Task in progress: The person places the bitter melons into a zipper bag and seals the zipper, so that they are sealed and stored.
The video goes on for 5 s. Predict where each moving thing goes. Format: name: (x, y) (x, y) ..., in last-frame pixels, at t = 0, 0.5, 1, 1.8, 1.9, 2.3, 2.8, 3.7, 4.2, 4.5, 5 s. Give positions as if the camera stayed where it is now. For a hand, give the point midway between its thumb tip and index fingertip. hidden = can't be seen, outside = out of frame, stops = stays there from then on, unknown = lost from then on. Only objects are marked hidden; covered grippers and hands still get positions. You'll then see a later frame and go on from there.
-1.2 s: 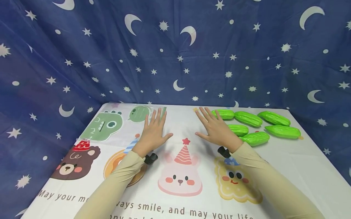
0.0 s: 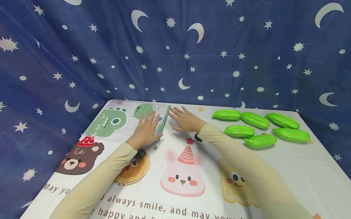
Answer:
clear zipper bag with green dinosaur print: (128, 121) (128, 121) (128, 121) (128, 121) (126, 122) (126, 123) (127, 123) (133, 125) (137, 130) (139, 130) (143, 132)
right hand: (169, 121) (164, 119) (162, 119) (159, 121) (160, 121) (161, 119) (160, 114) (165, 108) stops

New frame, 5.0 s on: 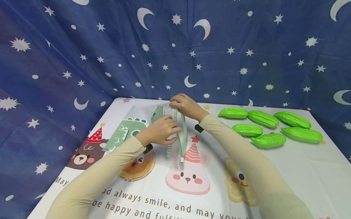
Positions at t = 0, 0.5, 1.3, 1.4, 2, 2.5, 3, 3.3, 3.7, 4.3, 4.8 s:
clear zipper bag with green dinosaur print: (148, 130) (151, 132) (152, 134) (152, 134) (156, 135) (156, 135) (154, 135) stops
right hand: (172, 106) (181, 111) (191, 133) (191, 134) (199, 138) (197, 137) (197, 138) (199, 135) (210, 132) (239, 128) (264, 130)

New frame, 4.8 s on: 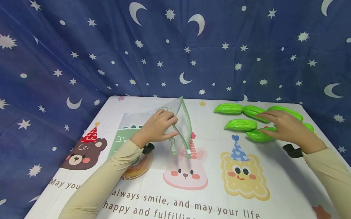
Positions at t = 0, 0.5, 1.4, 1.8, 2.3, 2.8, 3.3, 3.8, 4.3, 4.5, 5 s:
green bitter melon: (262, 135) (262, 135) (263, 134) (262, 135) (262, 135) (263, 130) (262, 125) (256, 119) (247, 113) (241, 112) (222, 110)
right hand: (258, 125) (268, 128) (269, 134) (270, 134) (269, 136) (269, 131) (271, 126) (266, 121) (257, 113) (251, 113) (230, 109)

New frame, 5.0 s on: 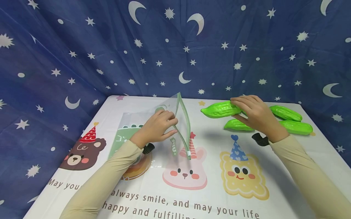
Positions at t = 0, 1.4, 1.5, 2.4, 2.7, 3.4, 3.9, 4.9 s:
clear zipper bag with green dinosaur print: (150, 133) (152, 132) (153, 132) (155, 132) stops
green bitter melon: (222, 109) (196, 121) (196, 122) (186, 128) (186, 128) (183, 131) (179, 128) (179, 128)
right hand: (230, 109) (204, 117) (205, 118) (200, 118) (202, 125) (196, 131) (200, 127) (242, 120)

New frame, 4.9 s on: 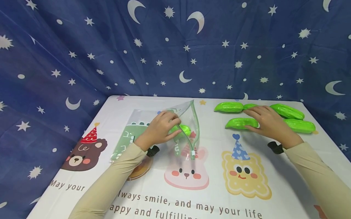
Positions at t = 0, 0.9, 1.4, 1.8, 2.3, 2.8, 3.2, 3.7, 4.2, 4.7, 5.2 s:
green bitter melon: (242, 123) (242, 123) (240, 124) (240, 124) (241, 125) (242, 125) (241, 121) (239, 116) (232, 116) (221, 119) (211, 123)
right hand: (244, 119) (249, 124) (250, 125) (250, 125) (250, 125) (250, 126) (248, 121) (248, 117) (241, 117) (231, 118) (220, 121)

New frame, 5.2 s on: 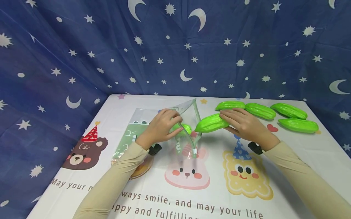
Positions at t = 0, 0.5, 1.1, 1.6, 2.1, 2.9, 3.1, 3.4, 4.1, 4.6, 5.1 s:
clear zipper bag with green dinosaur print: (160, 131) (160, 132) (161, 131) (162, 131) (164, 131) (168, 131) (167, 131) (165, 130) stops
green bitter melon: (213, 123) (208, 124) (205, 120) (202, 124) (197, 129) (194, 127) (190, 124) stops
left hand: (181, 125) (183, 125) (184, 124) (185, 124) (186, 125) (191, 129) (190, 128) (188, 127) (184, 126) stops
right hand: (222, 121) (216, 121) (212, 118) (208, 122) (204, 126) (206, 121) (208, 120) (213, 119) (233, 114) (252, 111) (264, 111)

